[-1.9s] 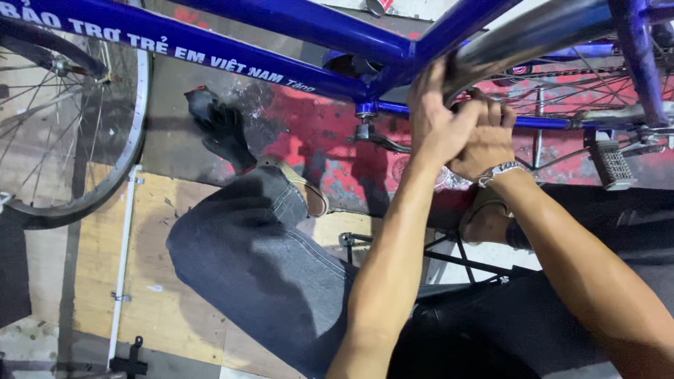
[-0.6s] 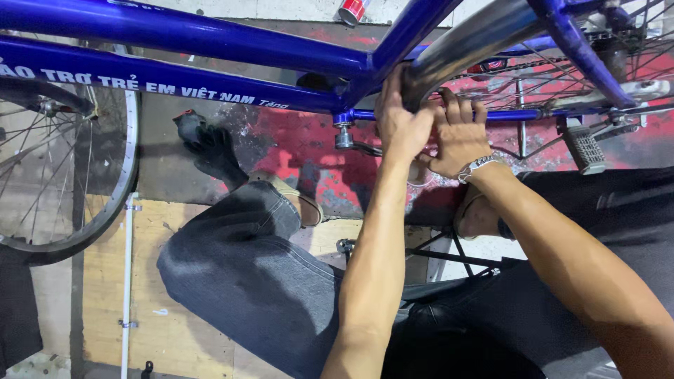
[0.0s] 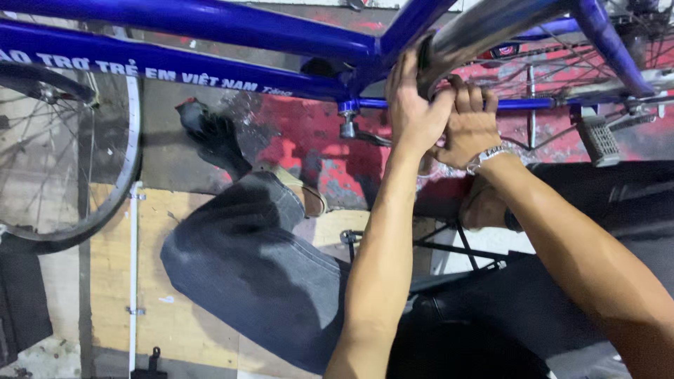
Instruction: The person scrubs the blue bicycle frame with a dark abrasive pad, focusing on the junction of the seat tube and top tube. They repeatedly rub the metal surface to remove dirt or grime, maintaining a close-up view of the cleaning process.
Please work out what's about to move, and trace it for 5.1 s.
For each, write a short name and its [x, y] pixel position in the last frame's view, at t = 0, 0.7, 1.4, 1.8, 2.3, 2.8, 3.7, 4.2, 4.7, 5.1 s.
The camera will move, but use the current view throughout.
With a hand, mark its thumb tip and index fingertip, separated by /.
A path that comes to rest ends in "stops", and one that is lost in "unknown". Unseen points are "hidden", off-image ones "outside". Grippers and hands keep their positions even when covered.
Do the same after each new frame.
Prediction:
dark abrasive pad: hidden [421, 65] [419, 67] [416, 58] [409, 78] [413, 63] [412, 76] [408, 80] [406, 75] [407, 68]
left hand: [447, 85]/[413, 44] [441, 87]/[410, 43] [444, 94]/[408, 47] [471, 96]/[406, 60] [489, 102]/[411, 85] [463, 94]/[407, 62] [473, 95]/[400, 79] [495, 98]/[413, 77] [507, 115]/[420, 84] [505, 114]/[417, 80]
right hand: [429, 146]/[446, 85] [434, 149]/[446, 92] [430, 147]/[445, 92] [441, 130]/[450, 86] [441, 120]/[447, 87] [441, 127]/[446, 100] [436, 129]/[439, 94] [447, 109]/[455, 92] [427, 125]/[432, 93] [426, 126]/[432, 87]

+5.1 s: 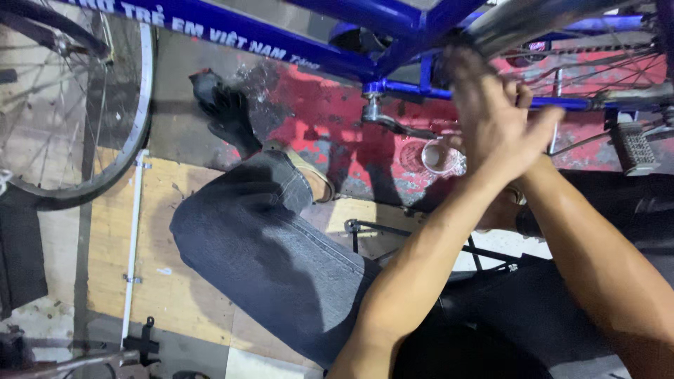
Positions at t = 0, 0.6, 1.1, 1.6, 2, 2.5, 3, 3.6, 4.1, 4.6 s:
dark abrasive pad: [453, 51] [453, 57] [455, 51] [458, 29] [464, 34] [460, 33] [449, 62] [447, 58] [446, 64] [432, 65]
left hand: [552, 109]/[461, 65] [537, 92]/[457, 61] [569, 114]/[480, 57] [551, 89]/[460, 38] [561, 91]/[468, 40] [554, 75]/[458, 34] [557, 99]/[460, 64] [527, 93]/[444, 56] [542, 94]/[449, 66] [522, 86]/[432, 69]
right hand: [455, 118]/[467, 78] [449, 122]/[466, 72] [446, 128]/[459, 69] [464, 119]/[467, 68] [452, 114]/[467, 62] [461, 108]/[482, 71] [459, 110]/[475, 72] [479, 99]/[492, 79] [461, 117]/[469, 79] [465, 114]/[474, 85]

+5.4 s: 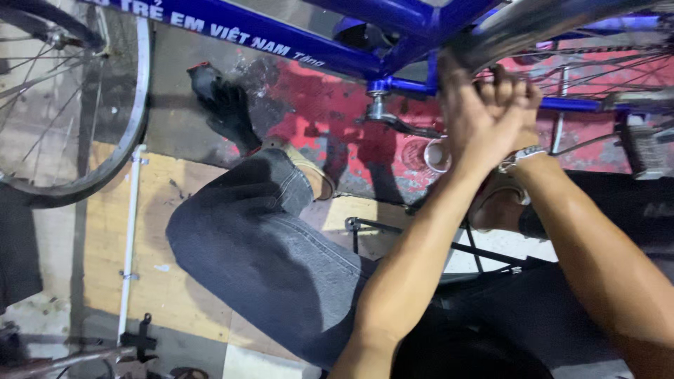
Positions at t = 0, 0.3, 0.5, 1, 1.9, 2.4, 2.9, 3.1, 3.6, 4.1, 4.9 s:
dark abrasive pad: [453, 53] [459, 40] [489, 28] [521, 10] [459, 68] [444, 73] [478, 60] [484, 57] [550, 31] [451, 68] [421, 165]
left hand: [520, 100]/[451, 55] [544, 105]/[493, 81] [571, 103]/[506, 38] [549, 92]/[534, 34] [472, 76]/[461, 72] [461, 80]/[446, 66] [488, 69]/[477, 65] [492, 70]/[485, 65] [558, 50]/[544, 39] [472, 72]/[453, 56] [431, 171]/[422, 164]
right hand: [500, 102]/[506, 92] [477, 112]/[485, 91] [475, 112]/[483, 85] [472, 122]/[481, 79] [461, 144]/[486, 81] [458, 145]/[480, 88] [456, 150]/[479, 93] [455, 151]/[481, 92] [455, 151]/[480, 97] [465, 153]/[494, 96] [440, 174]/[444, 174]

